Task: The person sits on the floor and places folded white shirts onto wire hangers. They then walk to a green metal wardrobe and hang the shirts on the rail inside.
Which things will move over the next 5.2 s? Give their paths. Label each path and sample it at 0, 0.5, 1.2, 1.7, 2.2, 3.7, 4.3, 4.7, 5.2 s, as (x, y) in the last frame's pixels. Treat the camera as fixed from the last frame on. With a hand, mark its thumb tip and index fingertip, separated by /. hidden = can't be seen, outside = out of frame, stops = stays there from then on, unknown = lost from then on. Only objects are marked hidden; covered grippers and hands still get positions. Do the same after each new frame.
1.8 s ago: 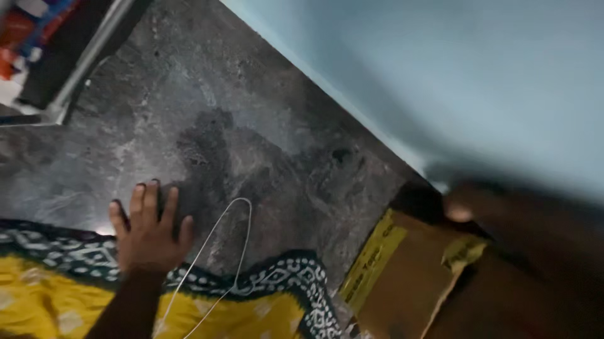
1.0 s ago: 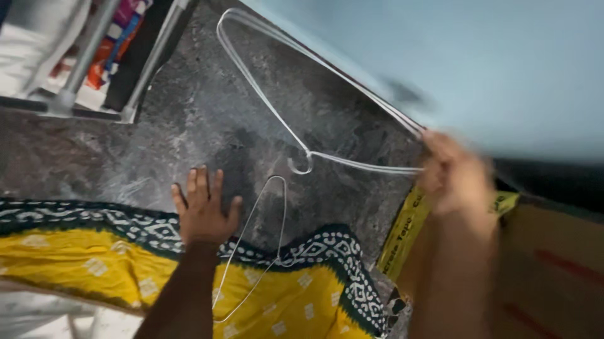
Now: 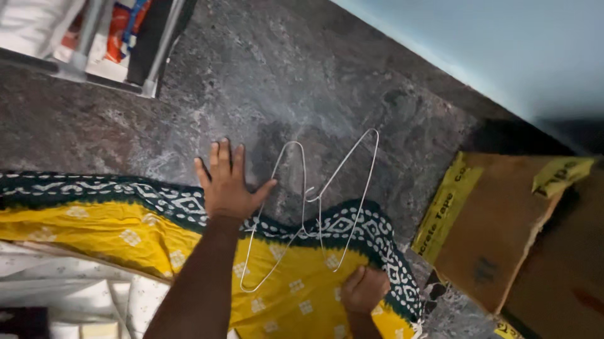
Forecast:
wire hanger: (277, 215) (277, 215) (264, 135) (267, 101) stops
left hand: (273, 184)/(238, 146) (273, 123)/(247, 101) (304, 124)/(296, 112) (322, 190)/(316, 169) (328, 205)/(324, 180) outside outside outside outside
right hand: (360, 268)/(362, 273) (346, 203)/(349, 207) (345, 179)/(349, 182) (354, 171)/(358, 176) (440, 144)/(508, 178) outside outside outside outside

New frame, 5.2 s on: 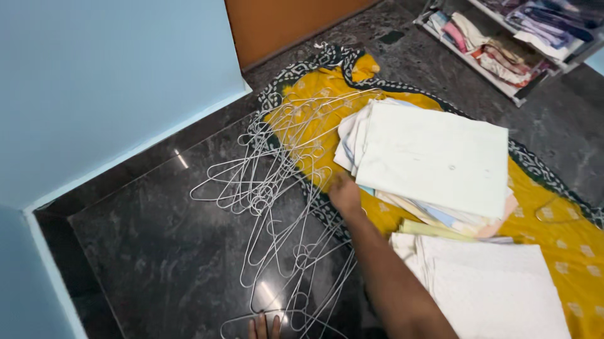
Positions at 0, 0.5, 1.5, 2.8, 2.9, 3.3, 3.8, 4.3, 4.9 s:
wire hanger: hidden (299, 209) (299, 226) outside outside outside outside outside outside
wire hanger: hidden hidden hidden (425, 317) (430, 335) outside outside outside (451, 338)
wire hanger: hidden hidden hidden (423, 312) (429, 329) outside outside outside (451, 333)
left hand: (292, 325)/(276, 302) (295, 326)/(277, 301) (282, 209)/(274, 187) (404, 310)/(390, 309) (405, 322)/(387, 324) outside/(408, 338) outside outside outside
right hand: (333, 180)/(336, 174) (341, 179)/(343, 182) (348, 250)/(350, 246) outside outside outside outside outside outside

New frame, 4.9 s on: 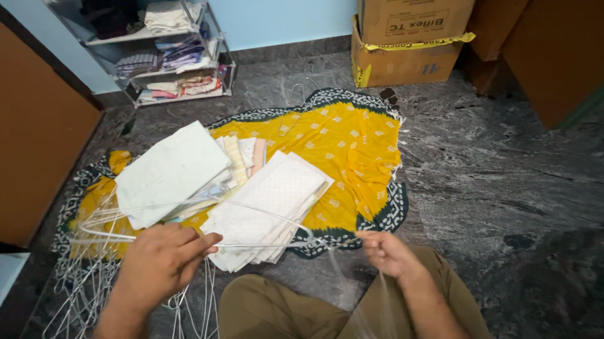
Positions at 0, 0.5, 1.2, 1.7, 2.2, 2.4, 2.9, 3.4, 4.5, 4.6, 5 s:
wire hanger: (361, 287) (372, 267) (360, 290) (333, 286) (325, 261) (326, 278) (316, 275) (299, 243) (278, 248) (277, 248) (275, 258)
wire hanger: (203, 224) (240, 263) (243, 255) (231, 213) (230, 202) (241, 201) (266, 179) (279, 167) (311, 146) (309, 148) (335, 144)
wire hanger: (199, 222) (234, 261) (237, 253) (224, 211) (224, 199) (239, 198) (263, 181) (275, 168) (294, 160) (290, 162) (282, 166)
left hand: (208, 254)/(218, 239) (251, 290)/(260, 275) (250, 281)/(255, 274) (223, 253)/(243, 237) (224, 246)/(245, 229) (233, 241)/(253, 225) (311, 251)/(311, 239) (324, 243)/(330, 227) (313, 249)/(319, 244) stops
right hand: (368, 238)/(359, 234) (432, 196)/(425, 194) (399, 218)/(395, 216) (351, 212)/(349, 216) (327, 222)/(319, 215) (332, 221)/(327, 229) (346, 213)/(339, 226) (345, 223)/(331, 228) (329, 231)/(323, 227) stops

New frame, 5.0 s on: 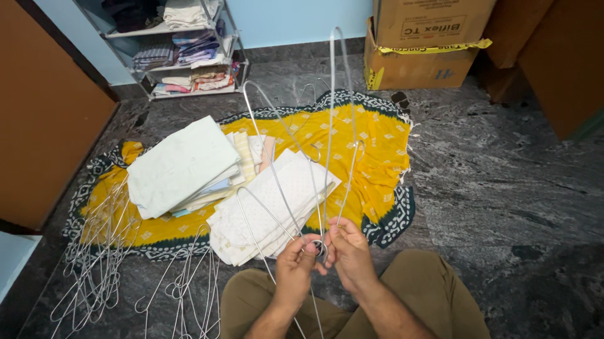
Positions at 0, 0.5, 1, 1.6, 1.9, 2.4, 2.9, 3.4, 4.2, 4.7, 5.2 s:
wire hanger: (280, 254) (276, 256) (270, 248) (264, 252) (234, 263) (239, 262) (256, 266) (284, 253) (250, 247) (240, 250) (230, 236)
wire hanger: (340, 143) (346, 143) (311, 153) (368, 155) (347, 157) (372, 186) (377, 189) (376, 199) stops
wire hanger: (288, 165) (274, 171) (242, 182) (223, 184) (202, 196) (226, 178) (263, 175) (299, 183) (299, 186) (288, 194) (289, 197)
left hand: (313, 244)/(322, 240) (309, 237)/(316, 232) (297, 233)/(304, 226) (284, 231)/(289, 224) (259, 240)/(265, 234) (272, 242)/(279, 238) (289, 251)/(296, 249) (302, 261)/(309, 264) (277, 243)/(283, 227) (268, 238)/(269, 221) (266, 236)/(268, 220)
right hand: (335, 228)/(330, 224) (338, 228)/(333, 223) (329, 238)/(323, 234) (332, 241)/(329, 232) (367, 213)/(366, 208) (375, 221)/(373, 216) (371, 224)/(368, 224) (325, 231)/(314, 227) (324, 235)/(317, 232) (320, 240)/(313, 239) (321, 246)/(313, 244)

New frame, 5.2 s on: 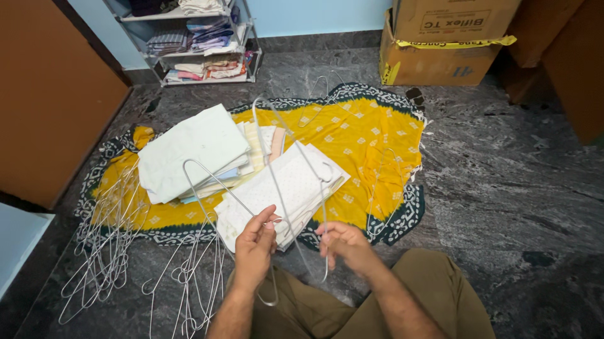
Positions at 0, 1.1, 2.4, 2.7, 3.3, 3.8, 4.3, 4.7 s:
wire hanger: (236, 224) (267, 242) (258, 233) (258, 238) (190, 252) (178, 234) (168, 275) (178, 272)
wire hanger: (296, 186) (379, 184) (380, 194) (380, 194) (380, 194) (380, 194) (372, 188) (373, 167)
left hand: (272, 225)/(274, 209) (300, 237)/(303, 223) (249, 222)/(237, 202) (199, 249)/(177, 245) (178, 279)/(187, 284) (165, 279)/(175, 279) (166, 304)/(175, 300) (174, 301)/(183, 297)
right hand: (326, 237)/(319, 234) (378, 221)/(373, 221) (334, 229)/(326, 236) (335, 232)/(328, 241) (357, 222)/(354, 226) (375, 232)/(372, 233) (376, 220)/(375, 217) (367, 216)/(372, 208)

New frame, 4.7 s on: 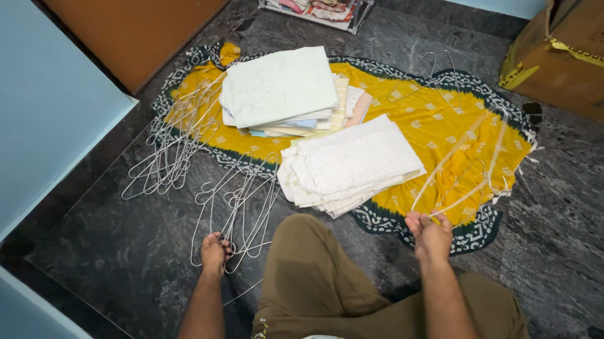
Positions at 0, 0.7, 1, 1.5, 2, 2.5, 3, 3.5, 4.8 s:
wire hanger: (467, 169) (306, 174) (280, 190) (289, 180) (241, 164) (215, 200) (215, 203) (220, 208) hidden
wire hanger: (238, 275) (229, 282) (225, 271) (215, 259) (215, 259) (215, 259) (215, 259) (215, 259) hidden
yellow patterned cloth with dark border: (387, 111) (387, 111) (387, 111) (387, 111) (387, 111) (387, 111) (387, 111) (387, 111) (410, 124)
left hand: (212, 232)/(220, 231) (263, 290)/(267, 262) (257, 273)/(261, 252) (279, 221)/(280, 209) (253, 219)/(247, 206) (223, 233)/(216, 223) (220, 235)/(212, 231) (296, 199)/(278, 179) (410, 260)/(414, 262)
right hand: (424, 217)/(431, 211) (330, 233)/(328, 221) (311, 243)/(307, 230) (314, 240)/(311, 227) (353, 225)/(348, 215) (431, 223)/(425, 223) (431, 220)/(425, 219) (435, 220)/(432, 218) (558, 291)/(558, 302)

